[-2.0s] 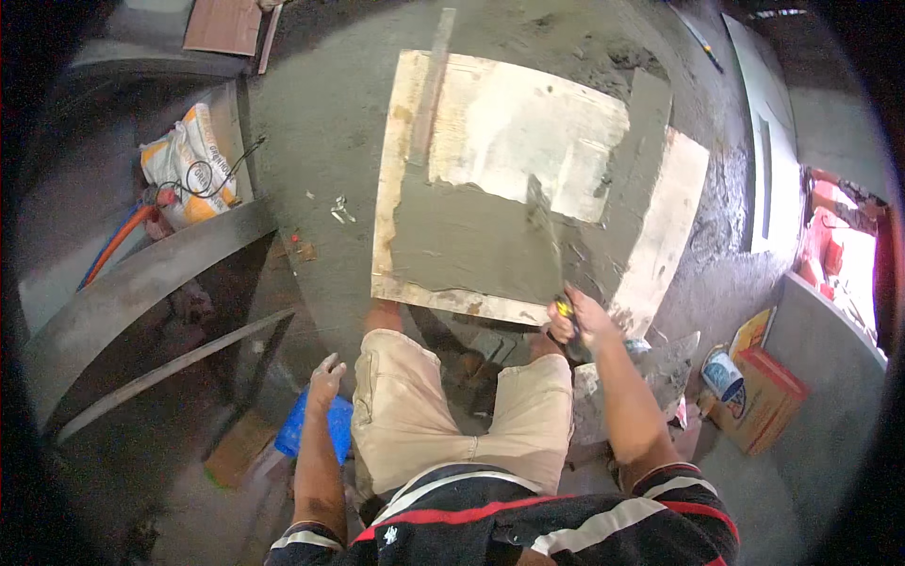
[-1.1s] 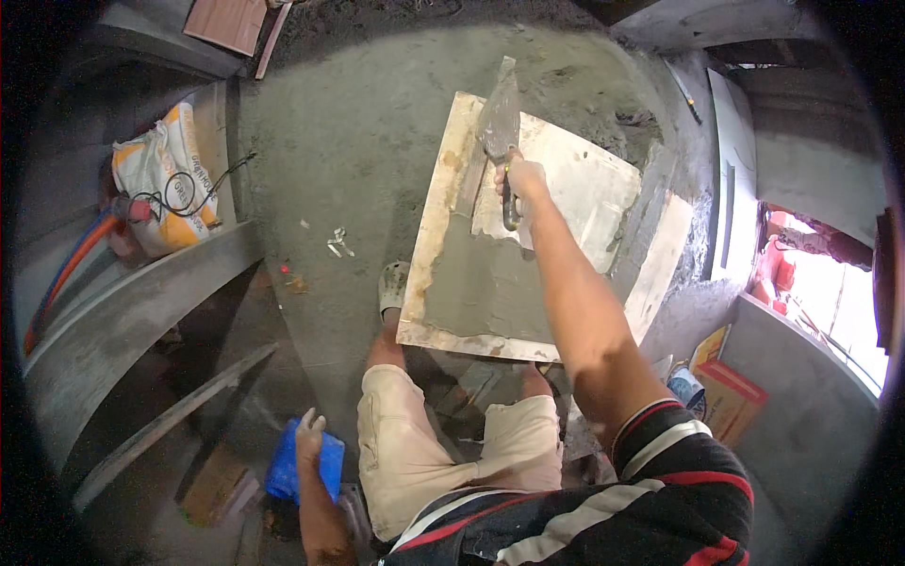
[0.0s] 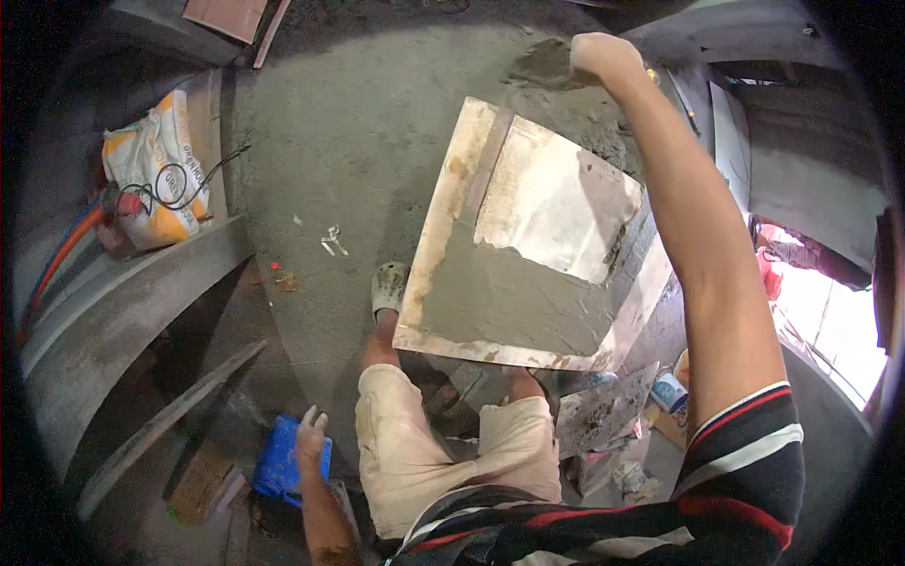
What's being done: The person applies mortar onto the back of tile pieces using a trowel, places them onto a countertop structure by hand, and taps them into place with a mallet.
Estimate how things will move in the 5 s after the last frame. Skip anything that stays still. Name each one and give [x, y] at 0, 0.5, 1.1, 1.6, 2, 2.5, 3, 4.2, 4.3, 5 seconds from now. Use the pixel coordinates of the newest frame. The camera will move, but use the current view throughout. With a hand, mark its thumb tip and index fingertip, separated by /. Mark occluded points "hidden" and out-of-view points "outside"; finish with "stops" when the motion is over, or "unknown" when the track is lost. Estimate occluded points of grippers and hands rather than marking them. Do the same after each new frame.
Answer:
pointed trowel with yellow-black handle: [559, 64] [554, 152] [549, 177] [555, 148] [522, 193] [536, 231] [524, 229] [593, 450] [588, 454] [595, 438]
left hand: [324, 416]/[315, 406] [328, 415]/[318, 405] [329, 413]/[319, 403] [331, 414]/[321, 403] [332, 414]/[322, 404] [332, 414]/[321, 404] [334, 415]/[323, 405] [367, 361]/[350, 340] [423, 362]/[407, 341] [425, 366]/[410, 347]
right hand: [583, 69]/[588, 64] [573, 172]/[574, 186] [568, 195]/[564, 209] [582, 149]/[593, 164] [554, 212]/[555, 225] [561, 244]/[563, 257] [552, 237]/[550, 249] [583, 457]/[576, 464] [577, 463]/[571, 470] [583, 457]/[578, 456]

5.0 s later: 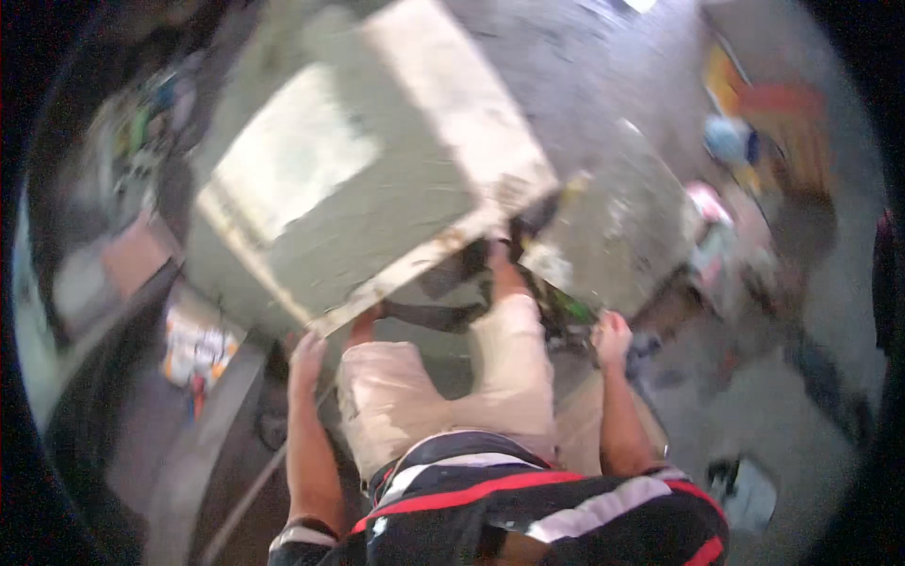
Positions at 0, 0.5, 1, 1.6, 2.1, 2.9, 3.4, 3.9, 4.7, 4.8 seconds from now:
pointed trowel with yellow-black handle: [611, 280] [336, 223] [301, 224] [278, 196] [262, 188] [224, 223] [263, 194] [304, 220] [208, 205] [207, 207]
left hand: [327, 340]/[323, 333] [322, 405]/[318, 400] [337, 409]/[334, 403] [341, 405]/[340, 401] [340, 405]/[339, 401] [345, 409]/[345, 404] [350, 406]/[349, 402] stops
right hand: [607, 314]/[603, 315] [360, 261]/[368, 243] [318, 252]/[322, 234] [291, 192]/[295, 180] [274, 182]/[288, 182] [229, 212]/[233, 206] [274, 193]/[284, 181] [311, 203]/[324, 203] [215, 197]/[216, 189] [215, 206]/[215, 198]

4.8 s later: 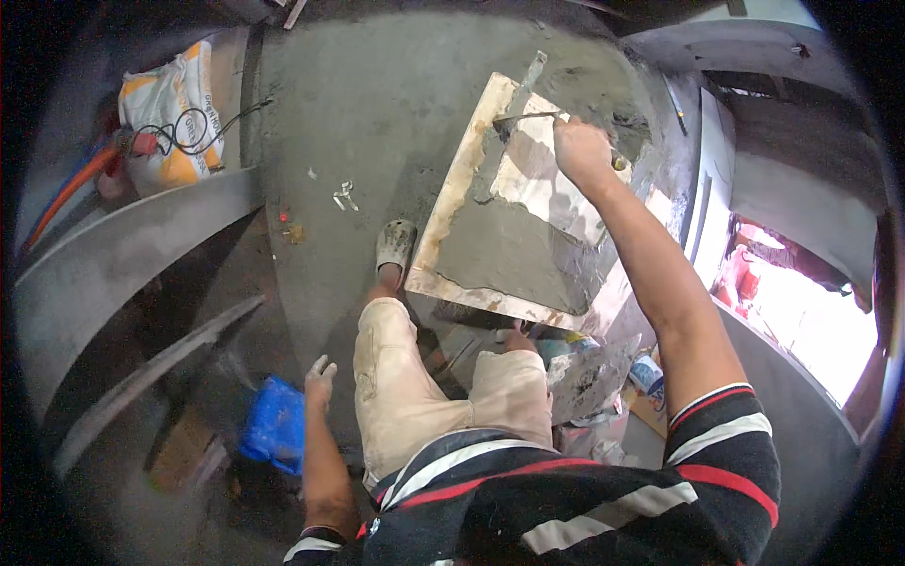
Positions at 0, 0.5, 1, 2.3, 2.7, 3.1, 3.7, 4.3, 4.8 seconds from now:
pointed trowel with yellow-black handle: [542, 116] [509, 228] [502, 304] [546, 356] [548, 408] [564, 395] [546, 367] [540, 333] [555, 331]
left hand: [332, 367]/[324, 357] [300, 339]/[293, 328] [303, 324]/[295, 309] [329, 279]/[318, 260] [338, 274]/[326, 256] [376, 281]/[366, 257] [336, 284]/[328, 263] [285, 291]/[279, 272] [315, 287]/[306, 268]
right hand: [562, 140]/[561, 132] [533, 256]/[536, 253] [494, 331]/[496, 335] [531, 372]/[526, 373] [536, 410]/[527, 414] [553, 402]/[546, 399] [516, 375]/[520, 373] [524, 349]/[534, 349] [550, 352]/[542, 352]

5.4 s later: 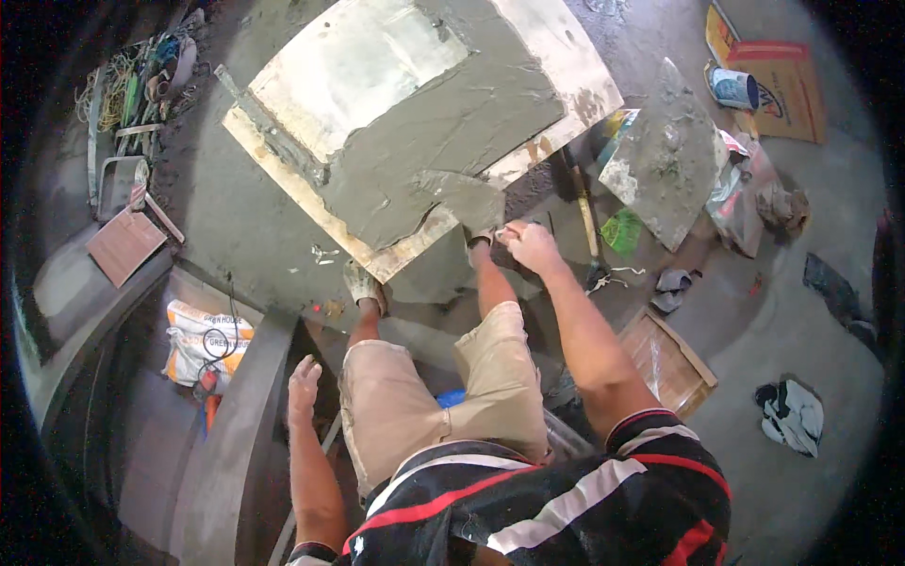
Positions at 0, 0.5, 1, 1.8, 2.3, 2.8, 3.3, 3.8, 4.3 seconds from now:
pointed trowel with yellow-black handle: [477, 207] [572, 151] [591, 165] [524, 211] [464, 248] [404, 282] [621, 220] [674, 185] [663, 177]
left hand: [319, 366]/[313, 356] [319, 359]/[313, 349] [318, 355]/[311, 342] [321, 366]/[316, 356] [314, 379]/[310, 370] [313, 380]/[309, 370] [333, 345]/[324, 333] [362, 315]/[348, 304] [345, 311]/[334, 303]
right hand: [506, 235]/[511, 233] [583, 175]/[576, 186] [586, 194]/[597, 198] [524, 246]/[537, 246] [472, 281]/[486, 276] [423, 304]/[427, 307] [593, 254]/[595, 248] [653, 207]/[653, 209] [631, 178]/[649, 176]

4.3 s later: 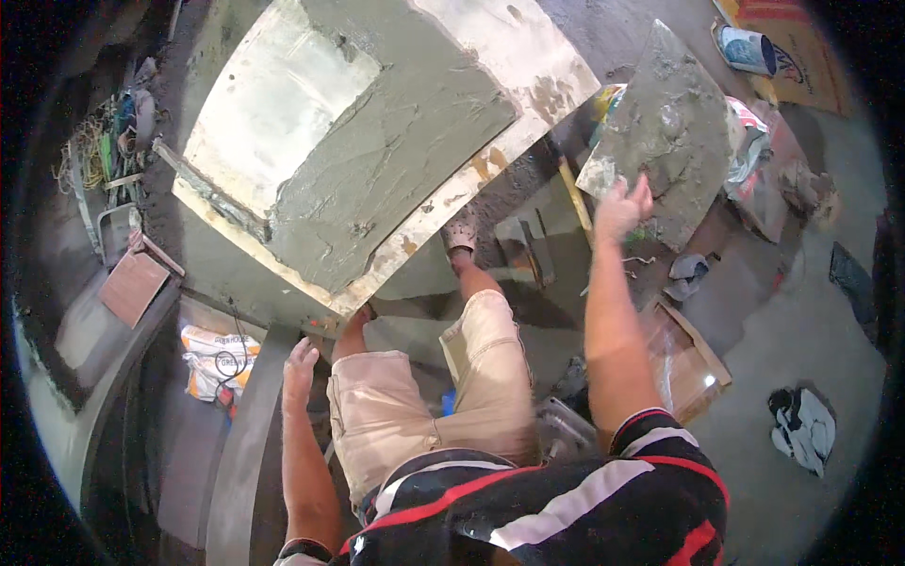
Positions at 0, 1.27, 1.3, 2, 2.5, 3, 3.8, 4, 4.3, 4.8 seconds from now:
U-shaped wood-look tile with mortared back: [379, 173] [379, 173] [379, 173] [379, 173] [396, 172] [388, 175] [370, 172] [374, 169] [389, 166] [333, 152]
left hand: [316, 351]/[309, 340] [290, 287]/[293, 281] [296, 283]/[300, 277] [227, 287]/[237, 284] [169, 149]/[186, 144] [162, 152]/[179, 146] [131, 193]/[145, 175] [123, 214]/[132, 195] [112, 230]/[116, 212] unknown
right hand: [615, 180]/[638, 176] [531, 97]/[536, 88] [528, 96]/[531, 88] [509, 168]/[503, 177] [467, 211]/[466, 215] [438, 204]/[440, 210] [505, 58]/[518, 54] [465, 15]/[489, 22] [483, 21]/[496, 29] [552, 27]/[550, 31]

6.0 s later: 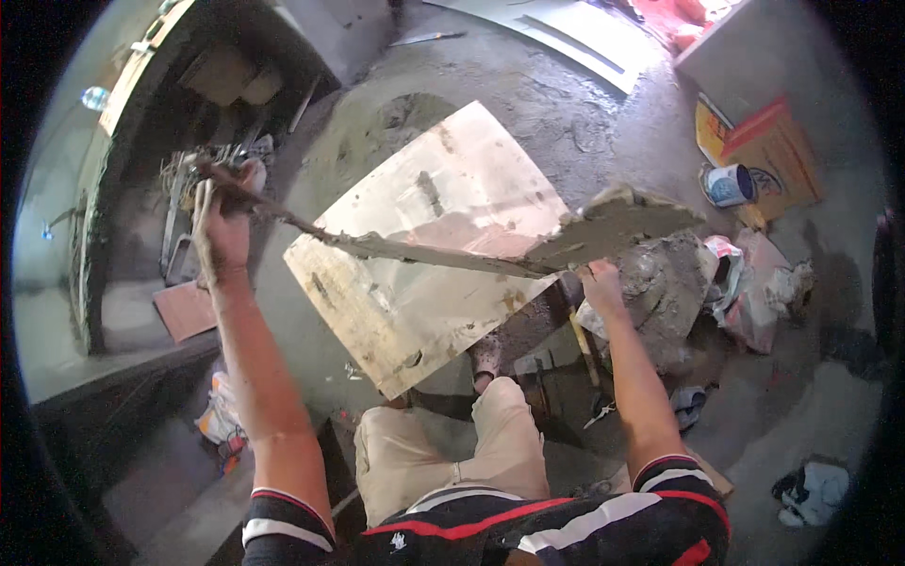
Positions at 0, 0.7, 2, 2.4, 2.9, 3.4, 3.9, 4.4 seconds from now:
U-shaped wood-look tile with mortared back: [438, 256] [442, 250] [435, 253] [431, 268] [431, 284] [431, 279] [412, 283] [406, 266]
left hand: [213, 181]/[224, 172] [243, 124]/[259, 106] [573, 467]/[483, 405] [581, 426]/[490, 407] [545, 463]/[480, 478] [500, 503]/[454, 503] [467, 529]/[437, 524] [453, 536]/[433, 530]
right hand: [582, 273]/[583, 270] [573, 319]/[575, 307] [543, 347]/[545, 331] [524, 360]/[513, 351] [514, 366]/[516, 352] [516, 375]/[508, 364] [463, 288]/[468, 285] [452, 280]/[465, 282]

